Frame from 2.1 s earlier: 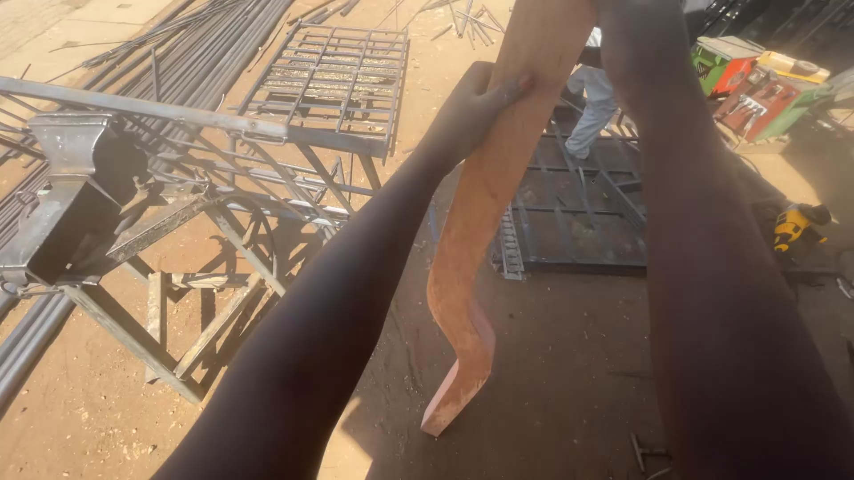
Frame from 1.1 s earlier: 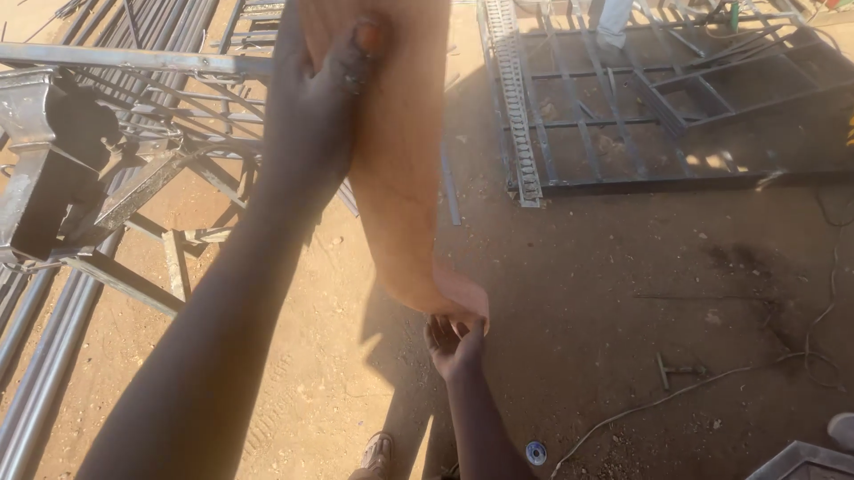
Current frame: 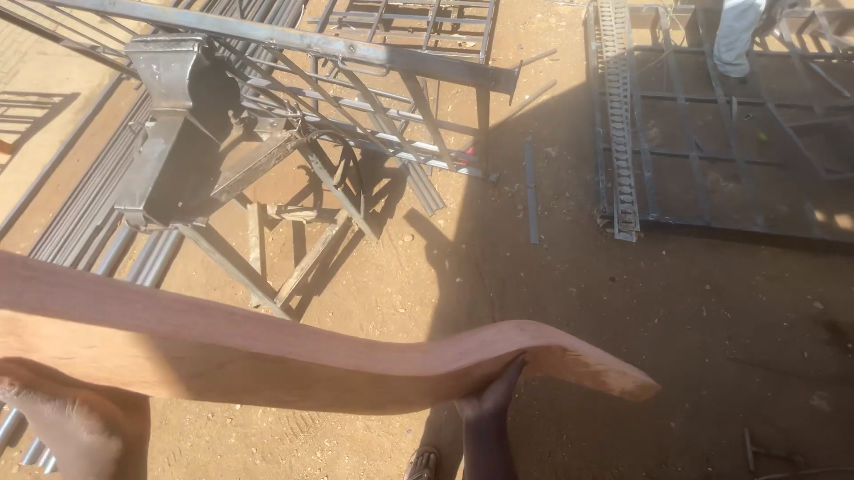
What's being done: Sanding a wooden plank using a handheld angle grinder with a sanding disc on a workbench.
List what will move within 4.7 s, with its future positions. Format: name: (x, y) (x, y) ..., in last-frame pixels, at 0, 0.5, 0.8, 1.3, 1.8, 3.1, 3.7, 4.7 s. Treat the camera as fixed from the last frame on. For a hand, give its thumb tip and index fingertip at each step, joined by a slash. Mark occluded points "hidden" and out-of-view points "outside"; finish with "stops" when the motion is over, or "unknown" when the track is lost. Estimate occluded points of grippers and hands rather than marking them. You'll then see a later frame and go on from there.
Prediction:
S-curved wooden plank: (380, 376) (588, 372) (686, 321) (675, 276) (769, 227) outside outside (806, 313)
left hand: (1, 373)/(43, 349) (383, 467)/outside (514, 310)/(471, 286) outside outside outside outside outside
right hand: (554, 359)/(523, 334) (759, 370)/(722, 303) (754, 304)/(770, 278) (632, 298)/(654, 253) (800, 266)/(783, 242) unknown

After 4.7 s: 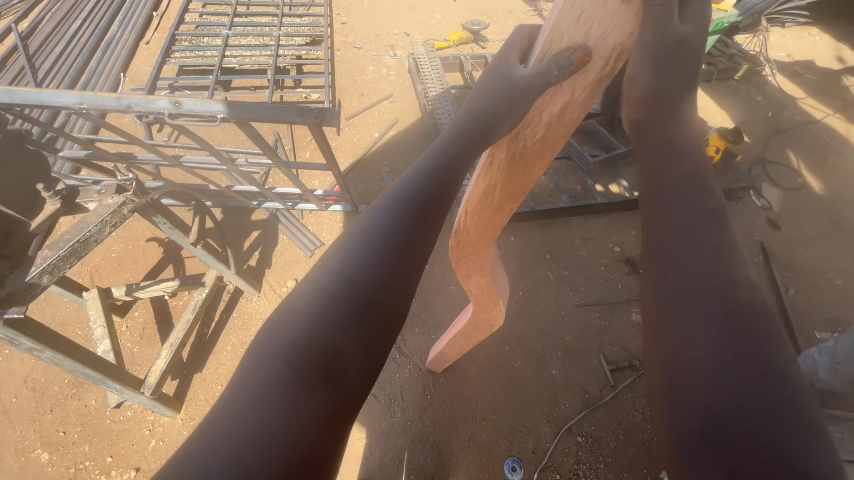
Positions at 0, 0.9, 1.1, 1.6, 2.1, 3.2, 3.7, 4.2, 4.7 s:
S-curved wooden plank: (483, 213) (495, 204) (497, 201) (511, 203) (539, 179) (455, 142) (481, 90) (511, 127) (635, 114)
left hand: (584, 52)/(568, 42) (580, 70)/(571, 68) (583, 85)/(571, 86) (584, 116)/(571, 110) (610, 92)/(602, 100) outside/(476, 3) outside (495, 60)/(496, 74) (554, 156)/(553, 173)
right hand: outside (636, 25)/(630, 9) (643, 39)/(636, 29) (640, 73)/(667, 64) (618, 127)/(619, 124) (459, 275)/(448, 272) (507, 221)/(501, 229) (574, 157)/(588, 193) (738, 72)/(782, 90)

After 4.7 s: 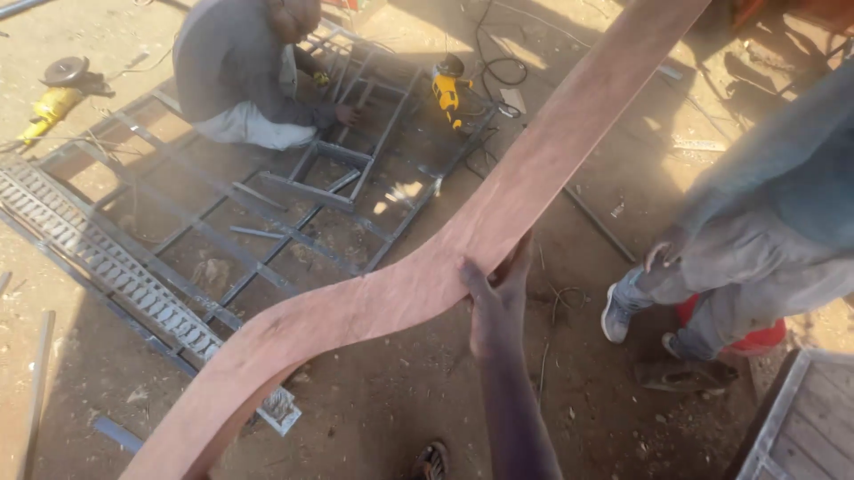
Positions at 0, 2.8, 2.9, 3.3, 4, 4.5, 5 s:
left hand: (300, 388)/(319, 393) (838, 70)/(830, 79) (822, 80)/(815, 85) outside outside outside outside
right hand: (463, 260)/(534, 230) (745, 185)/(733, 199) (753, 180)/(740, 194) outside outside outside outside

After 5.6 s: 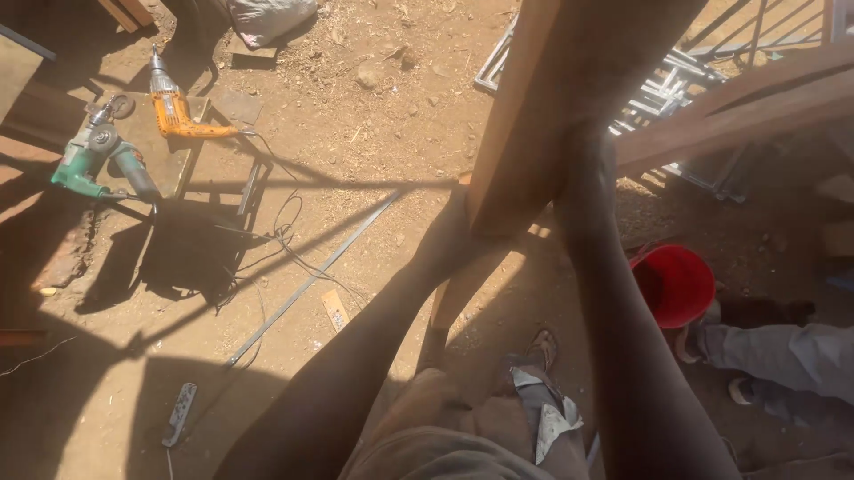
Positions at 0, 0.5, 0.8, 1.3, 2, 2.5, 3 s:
long tapered wooden plank: (527, 160) (812, 463) outside hidden hidden hidden hidden
left hand: (527, 250)/(503, 188) outside/(788, 475) outside outside unknown
right hand: (585, 109)/(562, 116) outside unknown

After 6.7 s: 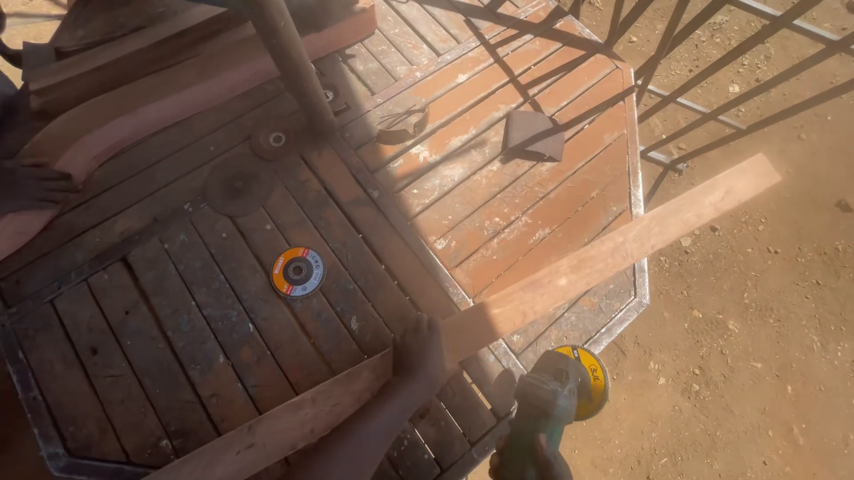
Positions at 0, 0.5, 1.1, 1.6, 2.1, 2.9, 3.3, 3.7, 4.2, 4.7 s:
long tapered wooden plank: (434, 349) (459, 329) (459, 329) (459, 329) (266, 459) outside outside outside outside outside
green angle grinder with yellow sanding disc: (544, 407) (370, 401) outside outside outside outside outside outside outside outside
left hand: (457, 364)/(436, 334) outside outside outside outside outside outside outside outside outside
right hand: (543, 435)/(506, 426) (360, 414)/(359, 395) outside outside outside outside outside outside outside outside

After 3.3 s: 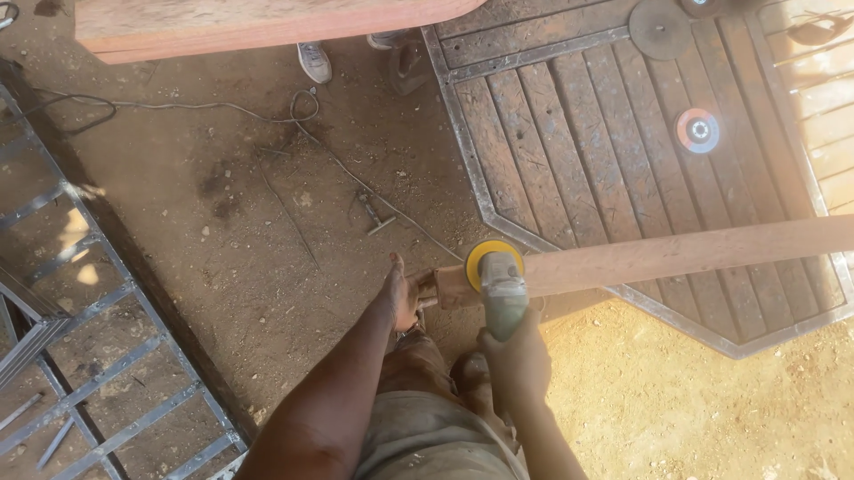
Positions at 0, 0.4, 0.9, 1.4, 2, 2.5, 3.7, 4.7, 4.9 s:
green angle grinder with yellow sanding disc: (504, 307) (515, 315) (513, 325) (485, 334) (545, 326) (507, 339) (536, 312) (536, 309) (622, 315)
right hand: (484, 337)/(510, 330) (492, 348)/(520, 340) (492, 361)/(521, 349) (478, 366)/(503, 359) (525, 357)/(551, 357) (501, 372)/(526, 357) (527, 345)/(550, 337) (523, 341)/(547, 335) (593, 337)/(623, 344)

